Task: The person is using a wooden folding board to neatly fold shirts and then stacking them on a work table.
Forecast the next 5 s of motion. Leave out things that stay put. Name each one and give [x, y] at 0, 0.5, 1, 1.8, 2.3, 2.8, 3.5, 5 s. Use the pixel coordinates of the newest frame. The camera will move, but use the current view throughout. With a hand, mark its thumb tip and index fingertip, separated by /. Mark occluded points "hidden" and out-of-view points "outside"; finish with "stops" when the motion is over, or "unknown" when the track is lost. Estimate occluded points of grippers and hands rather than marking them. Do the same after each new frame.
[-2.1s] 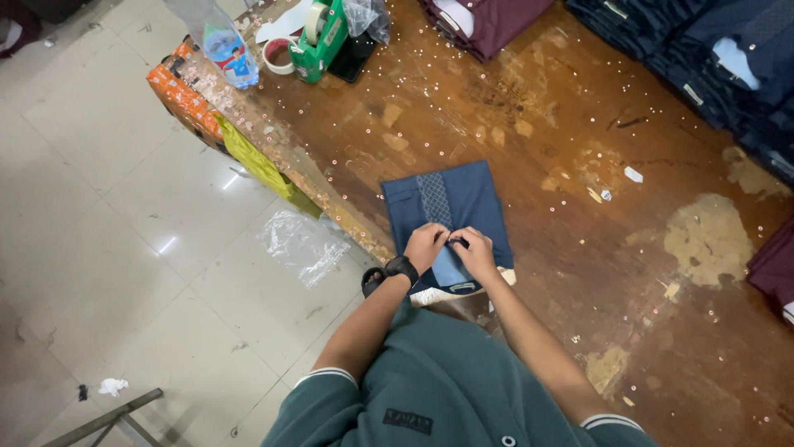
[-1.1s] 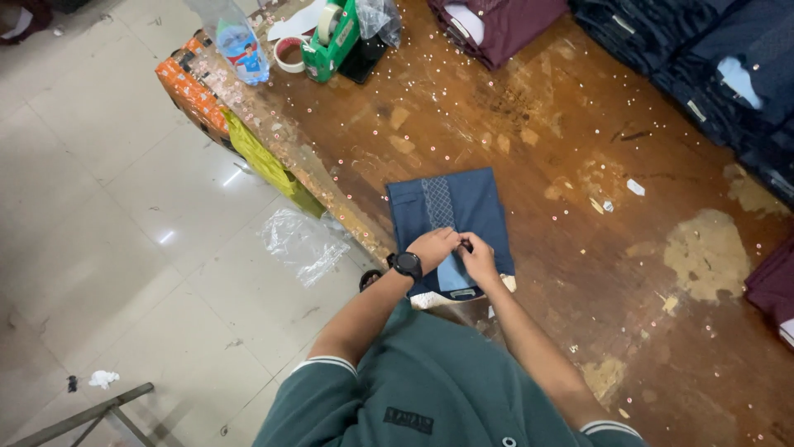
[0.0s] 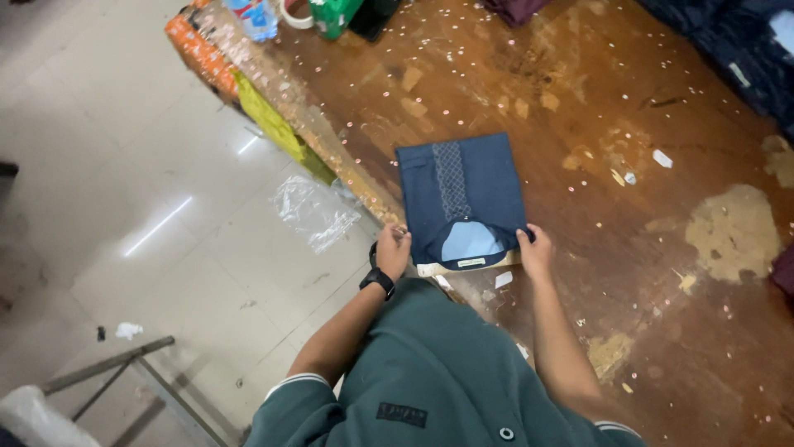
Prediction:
navy shirt with patterned placket: [462, 201] [463, 201] [463, 202] [469, 182] [480, 183] [481, 194] [472, 186] [713, 402]
wooden folding board: [465, 267] [469, 267] [475, 267] [480, 266] [500, 265] [503, 300] [665, 234] [665, 234]
left hand: [408, 233]/[398, 225] [420, 235]/[414, 230] [415, 236]/[411, 231] [433, 177]/[431, 158] [479, 175]/[486, 151] [479, 182]/[486, 158] [455, 242]/[451, 220] [691, 390]/[687, 356]
right hand: [519, 232]/[528, 226] [518, 229]/[533, 222] [521, 225]/[523, 218] [521, 273]/[517, 272] [492, 288]/[486, 284] [535, 334]/[533, 334] [563, 228]/[577, 220] [722, 442]/[728, 430]

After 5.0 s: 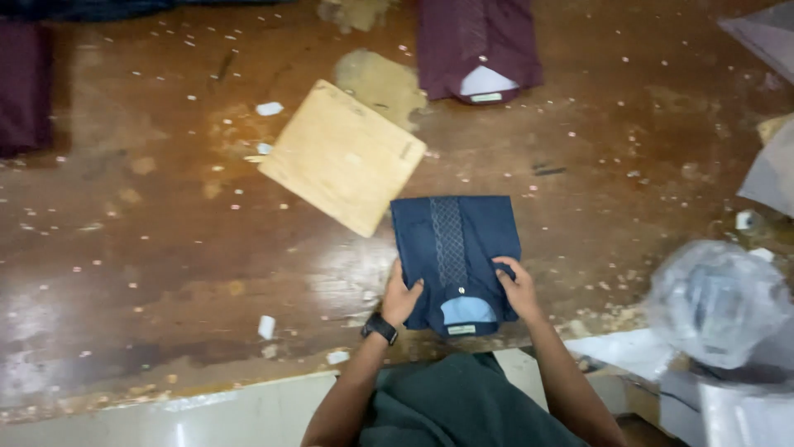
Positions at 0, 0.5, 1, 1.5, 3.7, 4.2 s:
navy shirt with patterned placket: [457, 261] [510, 203] outside outside hidden outside
left hand: [421, 282]/[405, 254] [475, 191]/[466, 168] outside outside outside outside
right hand: [497, 274]/[493, 262] [551, 205]/[541, 188] outside outside unknown

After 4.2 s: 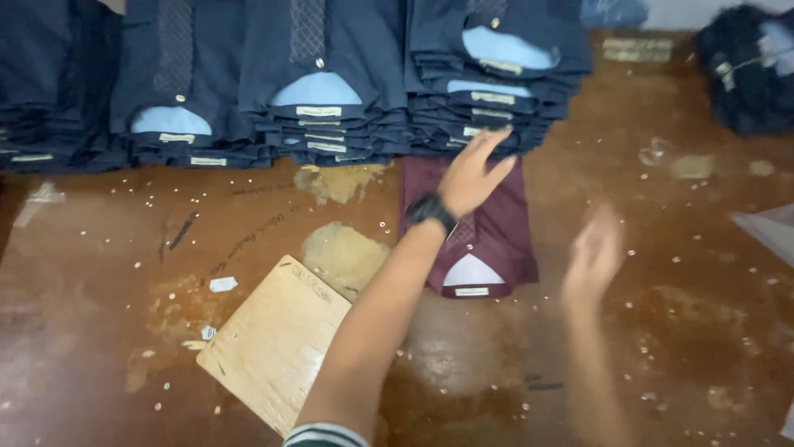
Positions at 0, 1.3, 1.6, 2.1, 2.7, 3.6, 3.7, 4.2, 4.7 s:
left hand: [513, 165]/[511, 135] outside outside outside outside outside unknown
right hand: [590, 235]/[597, 209] outside outside outside outside outside outside outside unknown

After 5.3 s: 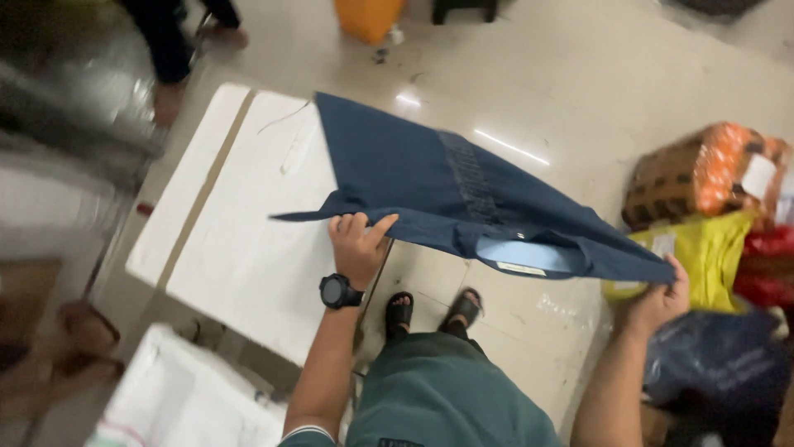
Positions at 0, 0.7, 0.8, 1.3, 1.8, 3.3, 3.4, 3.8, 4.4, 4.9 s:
navy shirt with patterned placket: [465, 199] outside outside outside outside outside outside outside outside outside
left hand: [376, 221]/[395, 215] [736, 373]/[736, 370] outside outside outside outside outside outside outside outside
right hand: [664, 266]/[667, 257] outside outside outside outside outside outside outside outside outside

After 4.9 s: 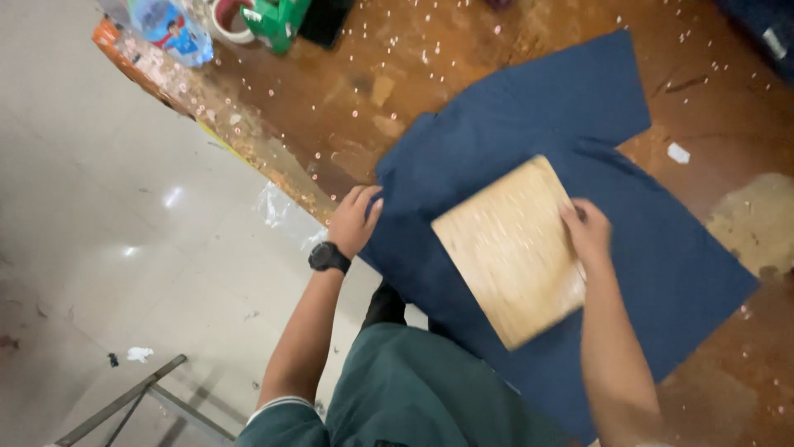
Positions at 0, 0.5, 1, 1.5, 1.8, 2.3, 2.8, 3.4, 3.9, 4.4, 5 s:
wooden folding board: [511, 252] [441, 189] [456, 187] [466, 174] stops
navy shirt with patterned placket: [583, 211] [564, 250] [564, 250] [564, 250] [553, 269] [572, 262] [567, 250] [551, 251] [555, 248] [553, 249] [550, 243]
left hand: [383, 204]/[382, 190] [371, 178]/[372, 157] [382, 181]/[383, 160] [325, 227]/[318, 221] [348, 289]/[350, 277] [422, 207]/[422, 183] [475, 253]/[488, 239] stops
right hand: [562, 211]/[568, 205] [468, 172]/[478, 154] outside [519, 405]/[511, 402] [538, 417]/[529, 397] outside [544, 364]/[551, 363] [558, 363]/[550, 369] [659, 427]/[639, 423] [581, 394]/[602, 396] [616, 422]/[610, 428]

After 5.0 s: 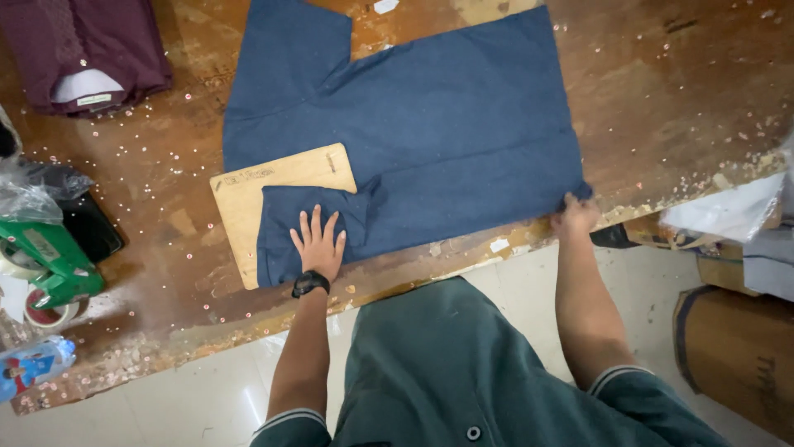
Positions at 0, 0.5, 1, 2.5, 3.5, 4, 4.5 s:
navy shirt with patterned placket: [407, 143] [407, 142] [408, 141] [398, 172] [393, 185] [414, 186] [416, 189]
left hand: [343, 230]/[336, 212] [342, 231]/[335, 212] [343, 231]/[335, 212] [271, 239]/[256, 257] [352, 219]/[344, 196] [397, 210]/[382, 190] [542, 188]/[542, 158]
right hand: [566, 192]/[572, 199] [600, 190]/[612, 184] [500, 197]/[504, 184] [551, 158]/[545, 149] [378, 219]/[355, 195] [465, 142]/[464, 118] [614, 125]/[622, 103]

